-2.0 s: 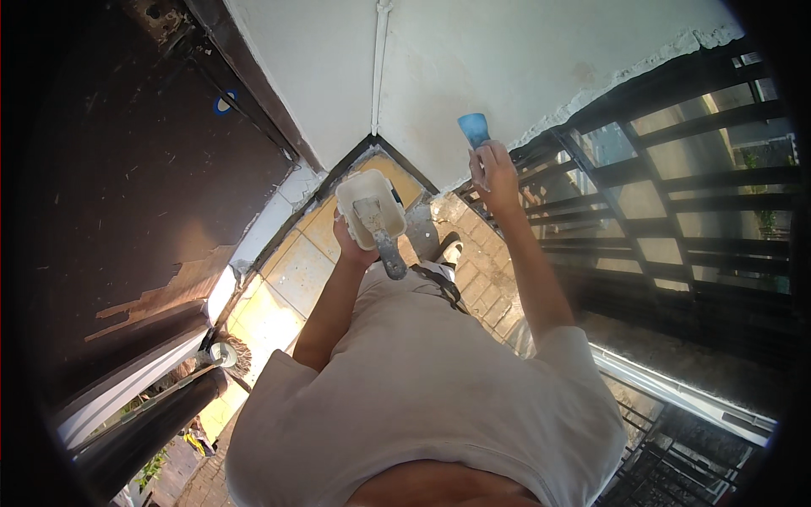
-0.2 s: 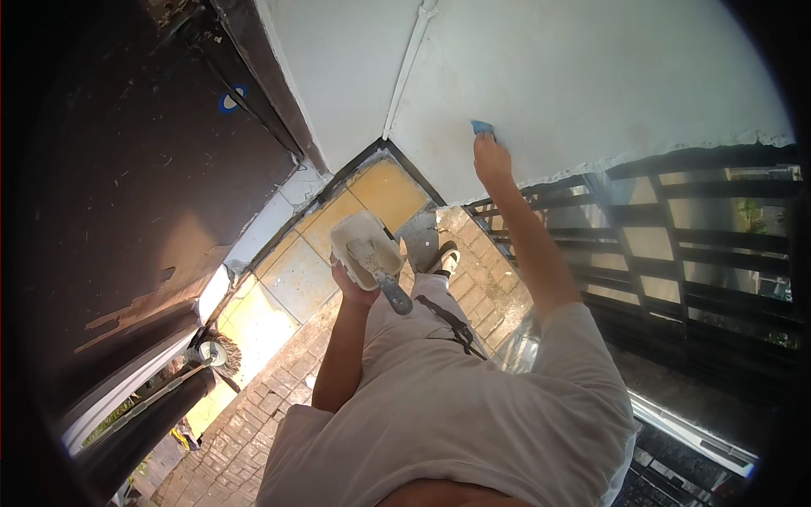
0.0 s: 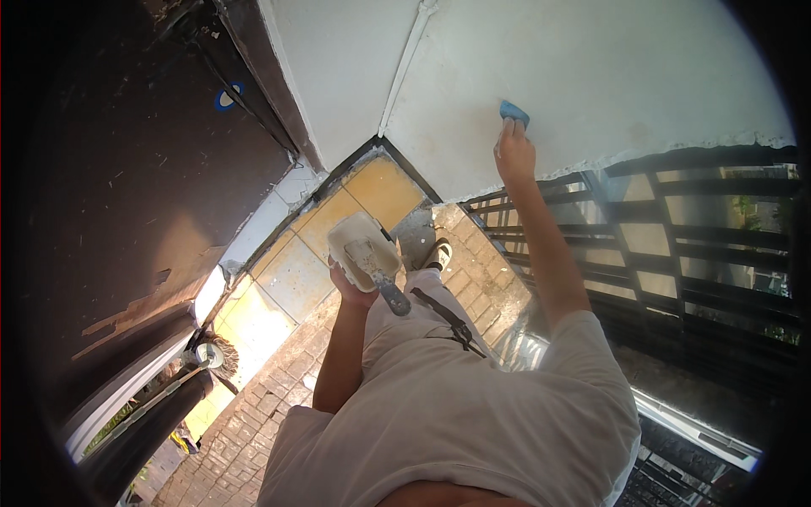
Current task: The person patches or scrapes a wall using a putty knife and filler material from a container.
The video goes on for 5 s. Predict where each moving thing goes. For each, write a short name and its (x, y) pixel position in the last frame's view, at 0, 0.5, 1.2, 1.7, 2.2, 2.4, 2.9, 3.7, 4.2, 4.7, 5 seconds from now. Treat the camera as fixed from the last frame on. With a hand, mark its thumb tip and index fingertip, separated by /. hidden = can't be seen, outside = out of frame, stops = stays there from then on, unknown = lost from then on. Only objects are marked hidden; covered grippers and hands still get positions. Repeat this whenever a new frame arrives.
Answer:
white plastic filler tub with putty knife: (364, 251) (349, 248) (346, 252) (337, 259) (344, 255) (348, 251) (361, 250) (358, 257) (358, 260) (362, 258) (367, 252)
blue sandpaper piece: (513, 115) (504, 123) (478, 101) (484, 90) (502, 91) (515, 85) (503, 99) (502, 76) (481, 86) (463, 61) (453, 102)
left hand: (332, 248)/(358, 229) (319, 252)/(340, 230) (313, 257)/(334, 234) (307, 263)/(328, 240) (312, 259)/(334, 236) (316, 253)/(339, 230) (327, 250)/(349, 229) (326, 257)/(346, 235) (326, 259)/(349, 238) (330, 260)/(351, 237) (333, 253)/(356, 229)
right hand: (500, 139)/(506, 126) (494, 143)/(497, 131) (472, 124)/(475, 112) (476, 115)/(478, 106) (493, 112)/(496, 105) (501, 115)/(505, 103) (494, 121)/(496, 113) (488, 103)/(493, 92) (474, 118)/(473, 107) (453, 92)/(455, 79) (450, 118)/(450, 110)

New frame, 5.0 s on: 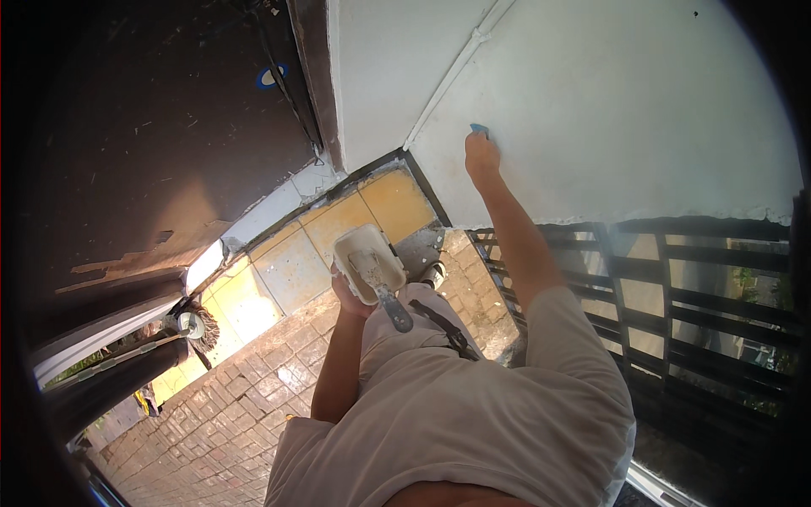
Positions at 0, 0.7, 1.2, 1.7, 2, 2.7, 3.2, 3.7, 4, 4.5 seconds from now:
white plastic filler tub with putty knife: (369, 262) (353, 267) (359, 260) (365, 266) (362, 268) (372, 257) (409, 251) (415, 261) (426, 273) (408, 293)
blue sandpaper piece: (479, 131) (472, 102) (481, 142) (485, 133) (488, 89) (481, 250) (504, 280) (510, 268) (551, 306) (621, 357)
left hand: (335, 257)/(362, 238) (322, 262)/(347, 241) (324, 259)/(350, 239) (331, 263)/(357, 244) (330, 266)/(357, 247) (342, 245)/(370, 230) (386, 229)/(416, 225) (391, 240)/(425, 236) (402, 251)/(433, 249) (390, 270)/(419, 268)
right hand: (474, 146)/(475, 139) (470, 120)/(473, 117) (475, 151)/(477, 148) (480, 146)/(482, 136) (478, 115)/(478, 108) (486, 243)/(485, 247) (517, 281)/(512, 269) (527, 277)/(518, 266) (549, 300)/(552, 299) (612, 368)/(605, 372)

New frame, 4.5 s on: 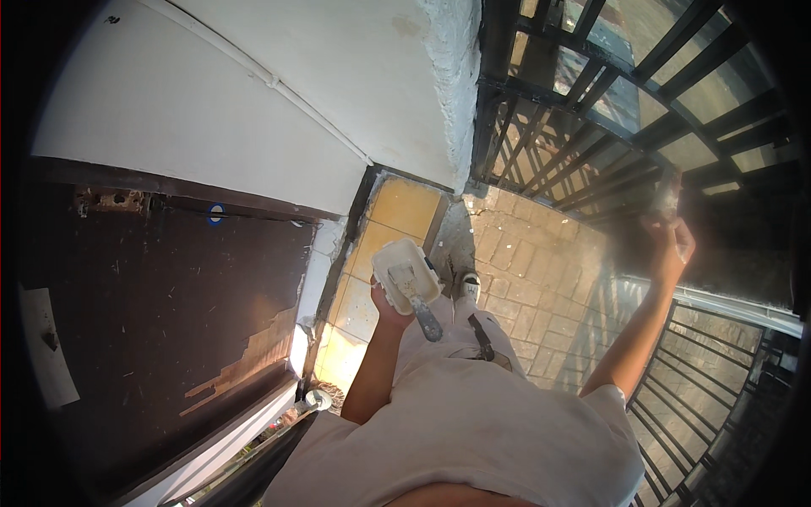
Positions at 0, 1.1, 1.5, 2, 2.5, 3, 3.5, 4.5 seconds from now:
white plastic filler tub with putty knife: (405, 275) (366, 262) (352, 270) (348, 270) (344, 273) (347, 273) (351, 264) (360, 252)
blue sandpaper piece: (667, 196) (564, 176) (479, 146) (574, 166) (437, 179) (605, 130) (529, 138) (503, 185)
left hand: (376, 268)/(401, 251) (337, 258)/(363, 241) (329, 262)/(352, 245) (322, 267)/(346, 249) (325, 265)/(349, 248) (322, 265)/(346, 250) (323, 261)/(345, 246) (332, 247)/(356, 232)
right hand: (665, 217)/(660, 226) (569, 196)/(564, 199) (529, 164)/(528, 166) (577, 191)/(580, 189) (517, 183)/(519, 183) (607, 162)/(610, 160) (520, 151)/(521, 154) (516, 195)/(505, 181)

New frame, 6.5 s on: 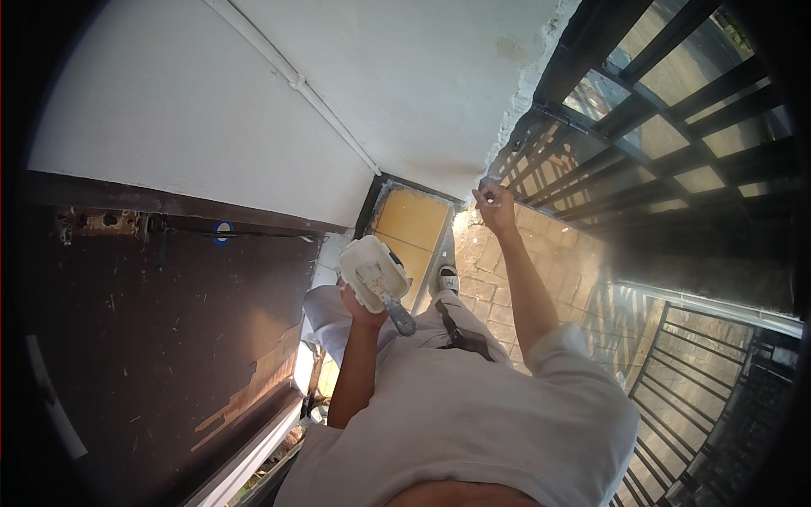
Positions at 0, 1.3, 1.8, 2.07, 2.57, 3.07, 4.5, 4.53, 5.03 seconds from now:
blue sandpaper piece: (489, 185) (399, 158) (412, 148) (419, 149) (436, 158) (434, 159) (451, 170) (451, 169) (440, 162)
right hand: (520, 181)/(520, 192) (410, 177)/(412, 176) (424, 159)/(409, 148) (434, 163)/(417, 151) (448, 174)/(432, 161) (446, 175)/(431, 165) (458, 186)/(447, 175) (457, 185)/(447, 175) (447, 180)/(439, 169)

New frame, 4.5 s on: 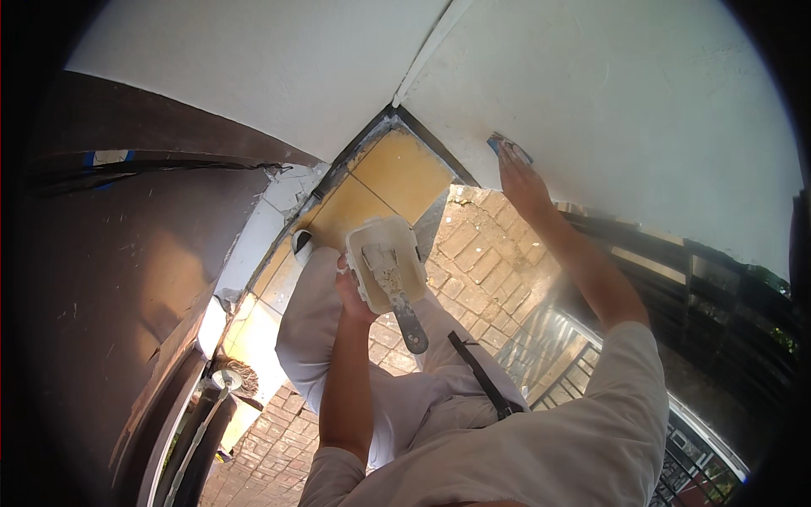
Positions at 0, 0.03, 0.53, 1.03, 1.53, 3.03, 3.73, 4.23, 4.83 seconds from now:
white plastic filler tub with putty knife: (385, 264) (386, 264) (391, 258) (396, 259) (382, 264) (388, 246) (389, 251) (385, 252) (380, 252)
blue sandpaper piece: (509, 148) (508, 147) (508, 135) (477, 134) (472, 131) (468, 65) (460, 64) (482, 128) (477, 128)
left hand: (341, 256)/(378, 234) (341, 256)/(379, 235) (345, 247)/(382, 229) (349, 247)/(384, 230) (338, 259)/(370, 236) (343, 243)/(380, 218) (347, 246)/(381, 224) unknown
right hand: (508, 171)/(502, 152) (505, 169)/(499, 151) (505, 161)/(502, 142) (476, 151)/(474, 138) (476, 151)/(471, 134) (472, 89)/(467, 66) (456, 90)/(453, 68) (476, 147)/(472, 129) (474, 150)/(471, 133)

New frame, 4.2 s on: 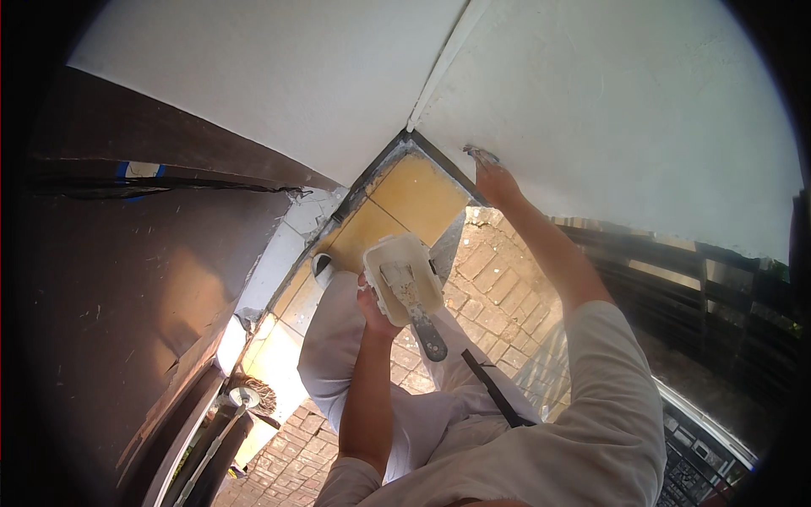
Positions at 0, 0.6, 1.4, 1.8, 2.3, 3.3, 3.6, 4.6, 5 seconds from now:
white plastic filler tub with putty knife: (395, 278) (391, 278) (396, 273) (401, 252) (380, 304) (383, 300) (409, 284) (410, 308) (365, 386)
blue sandpaper piece: (482, 155) (476, 155) (527, 138) (508, 146) (500, 123) (509, 202) (508, 249) (631, 222) (681, 279)
right hand: (477, 173)/(472, 157) (476, 177)/(471, 161) (535, 176)/(525, 147) (511, 170)/(506, 147) (503, 151)/(497, 128) (517, 210)/(509, 191) (530, 248)/(522, 241) (608, 231)/(602, 233) (671, 283)/(661, 277)

